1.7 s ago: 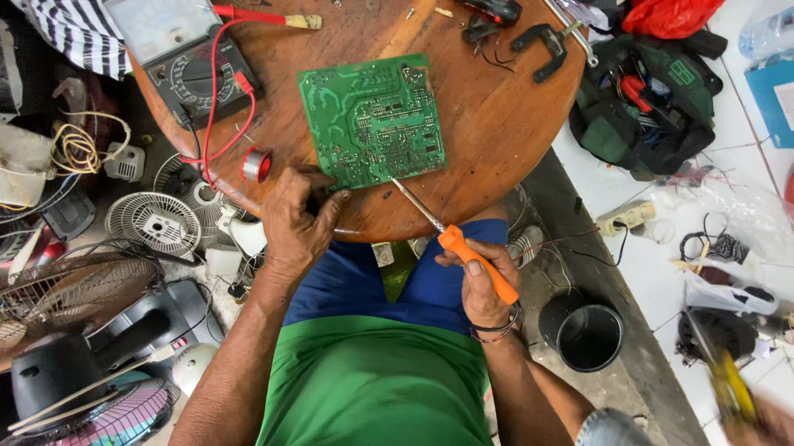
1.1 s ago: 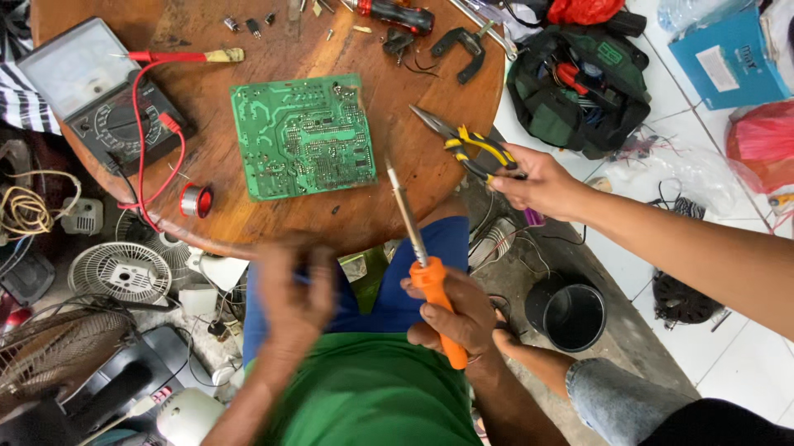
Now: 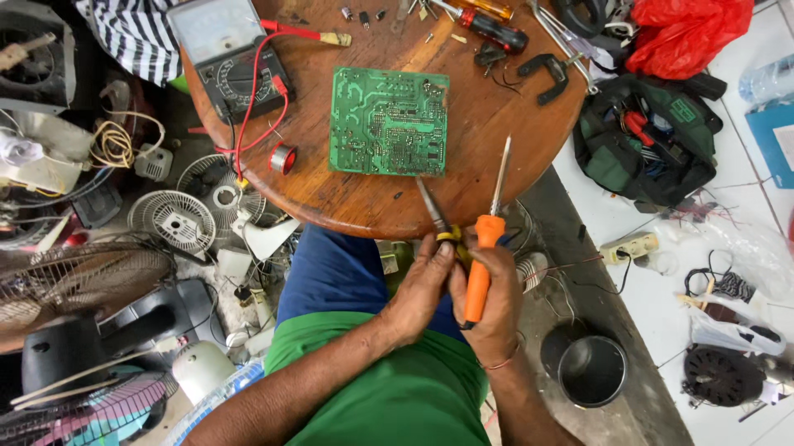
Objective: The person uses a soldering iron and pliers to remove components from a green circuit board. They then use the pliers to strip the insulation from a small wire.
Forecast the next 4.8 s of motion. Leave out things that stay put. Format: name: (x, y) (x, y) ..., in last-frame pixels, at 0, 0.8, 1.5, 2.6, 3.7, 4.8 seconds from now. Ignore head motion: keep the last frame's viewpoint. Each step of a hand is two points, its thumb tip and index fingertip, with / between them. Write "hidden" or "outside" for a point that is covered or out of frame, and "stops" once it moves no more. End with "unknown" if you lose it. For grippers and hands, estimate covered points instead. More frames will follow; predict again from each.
orange-handled soldering iron: (490, 229) (453, 154) (478, 132) (480, 139) (334, 252) (413, 217)
yellow and black needle-nose pliers: (447, 235) (390, 256) (372, 238) (361, 230) (301, 240) (285, 241)
green circuit board: (388, 123) (388, 123) (388, 123) (390, 128) (372, 168) (347, 156)
left hand: (472, 229)/(454, 220) (398, 275)/(399, 276) (388, 251)/(387, 247) (378, 231)/(379, 235) (297, 253)/(308, 237) (297, 241)/(291, 212)
right hand: (455, 266)/(475, 250) (444, 185)/(440, 176) (449, 169)/(468, 154) (447, 176)/(472, 159) (326, 285)/(317, 289) (372, 285)/(399, 252)

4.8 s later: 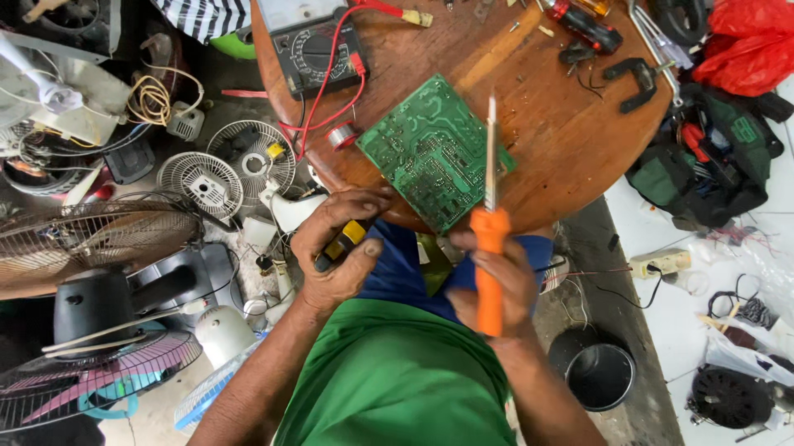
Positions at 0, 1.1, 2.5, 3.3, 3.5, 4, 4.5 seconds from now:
orange-handled soldering iron: (490, 223) (445, 271) stops
yellow and black needle-nose pliers: (352, 232) (358, 220) (366, 218) (368, 213) (370, 211) (382, 193) (373, 202)
left hand: (384, 240)/(376, 208) (372, 229)/(379, 206) (381, 226)/(385, 201) (383, 218)/(386, 197) (386, 216)/(386, 196) (397, 197)/(399, 183) (387, 208)/(392, 188)
right hand: (440, 288)/(471, 257) (451, 312)/(461, 286) stops

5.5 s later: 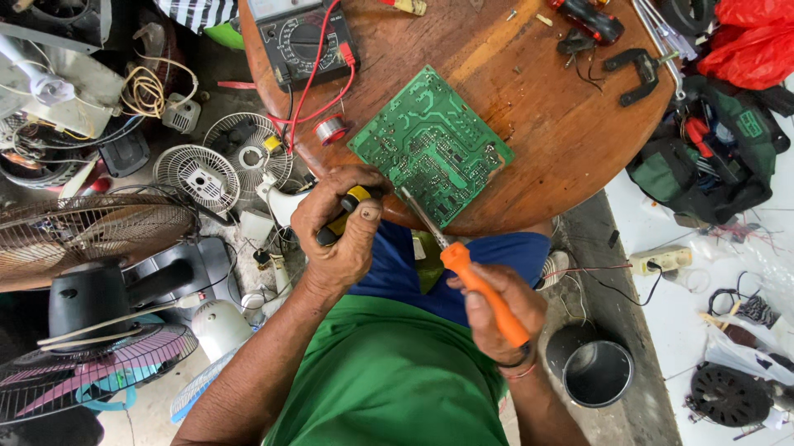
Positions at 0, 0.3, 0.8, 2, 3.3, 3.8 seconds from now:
orange-handled soldering iron: (455, 258) (465, 235) (460, 236) (444, 252) (433, 258) (430, 258)
right hand: (474, 294)/(474, 266) (494, 262)/(483, 238) (485, 264)/(479, 240) (453, 286)/(453, 260) (437, 295)/(437, 270) (431, 298)/(435, 272)

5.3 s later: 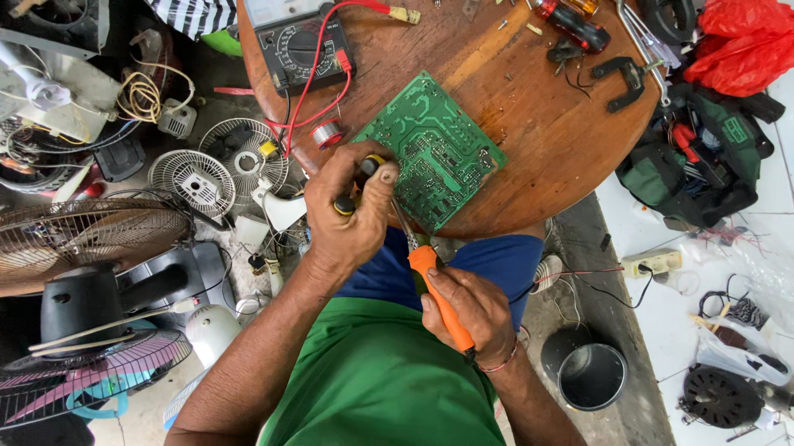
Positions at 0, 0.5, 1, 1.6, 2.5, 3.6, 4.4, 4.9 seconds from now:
orange-handled soldering iron: (423, 260) (425, 260) (425, 262) (425, 261) (424, 259) (474, 189) (484, 180) (494, 174)
yellow and black needle-nose pliers: (370, 167) (358, 164) (349, 181) (365, 151) (373, 142) (388, 206) (362, 183) (358, 205)
green circuit board: (426, 152) (426, 152) (426, 152) (426, 152) (426, 152) (445, 150) stops
left hand: (389, 162)/(393, 153) (376, 159)/(385, 158) (367, 177)/(377, 164) (391, 142)/(394, 145) (391, 130)/(398, 139) (410, 228)/(416, 191) (387, 182)/(401, 165) (394, 209)/(403, 193)
right hand: (425, 299)/(427, 271) (424, 298)/(429, 274) (428, 298)/(432, 272) (425, 297)/(430, 270) (420, 296)/(428, 269) (451, 224)/(459, 217) (456, 212)/(465, 206) (470, 208)/(477, 196)

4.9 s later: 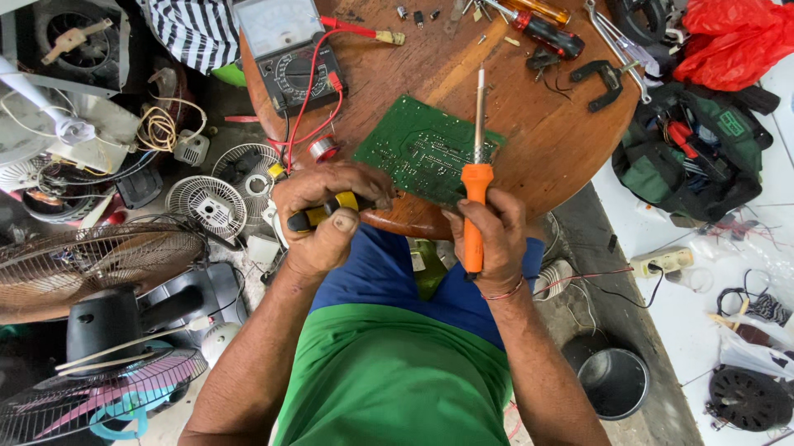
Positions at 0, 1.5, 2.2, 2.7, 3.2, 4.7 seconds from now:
orange-handled soldering iron: (478, 176) (458, 186) (437, 208) (438, 258) (418, 264) (417, 259)
yellow and black needle-nose pliers: (342, 204) (337, 190) (327, 192) (309, 202) (309, 198) (310, 179)
green circuit board: (429, 152) (421, 150) (417, 164) (421, 187) stops
left hand: (372, 205)/(384, 193) (273, 178)/(277, 161) (287, 176)/(298, 170) (301, 195)/(305, 185) (307, 189)/(311, 177) (318, 170)/(323, 159)
right hand: (458, 210)/(463, 197) (440, 216)/(445, 207) (410, 256)/(426, 231) (438, 299)/(445, 270) (419, 301)/(423, 275) (423, 288)/(423, 266)

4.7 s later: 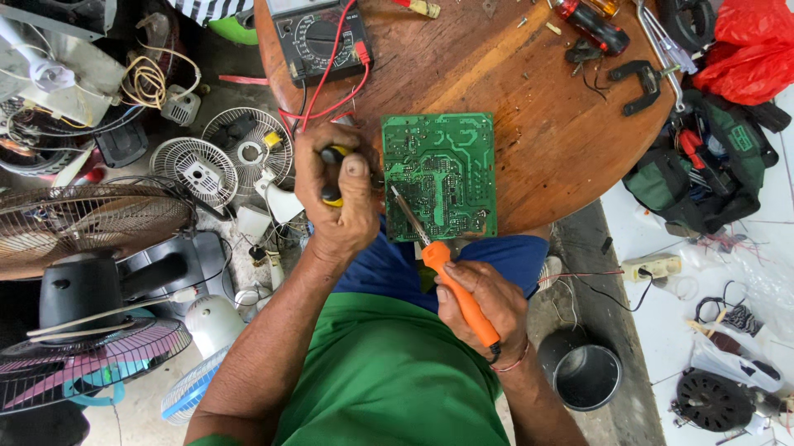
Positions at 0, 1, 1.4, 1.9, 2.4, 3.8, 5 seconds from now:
orange-handled soldering iron: (437, 256) (451, 249) (451, 246) (464, 226) (462, 229) (442, 258) (438, 265)
yellow and black needle-nose pliers: (337, 165) (396, 121) (410, 112) (408, 110) (403, 104) (362, 133) (364, 194)
green circuit board: (439, 177) (439, 177) (439, 177) (439, 177) (439, 177) (444, 169) (453, 153)
left hand: (348, 156)/(352, 143) (425, 111)/(416, 114) (441, 96)/(427, 104) (439, 97)/(426, 107) (434, 94)/(421, 99) (387, 117)/(390, 109) (372, 185)/(355, 172)
right hand: (441, 288)/(443, 265) (465, 275)/(465, 259) (468, 273)/(467, 256) (490, 239)/(480, 228) (488, 247)/(477, 231) (443, 292)/(447, 271) (432, 298)/(437, 279)

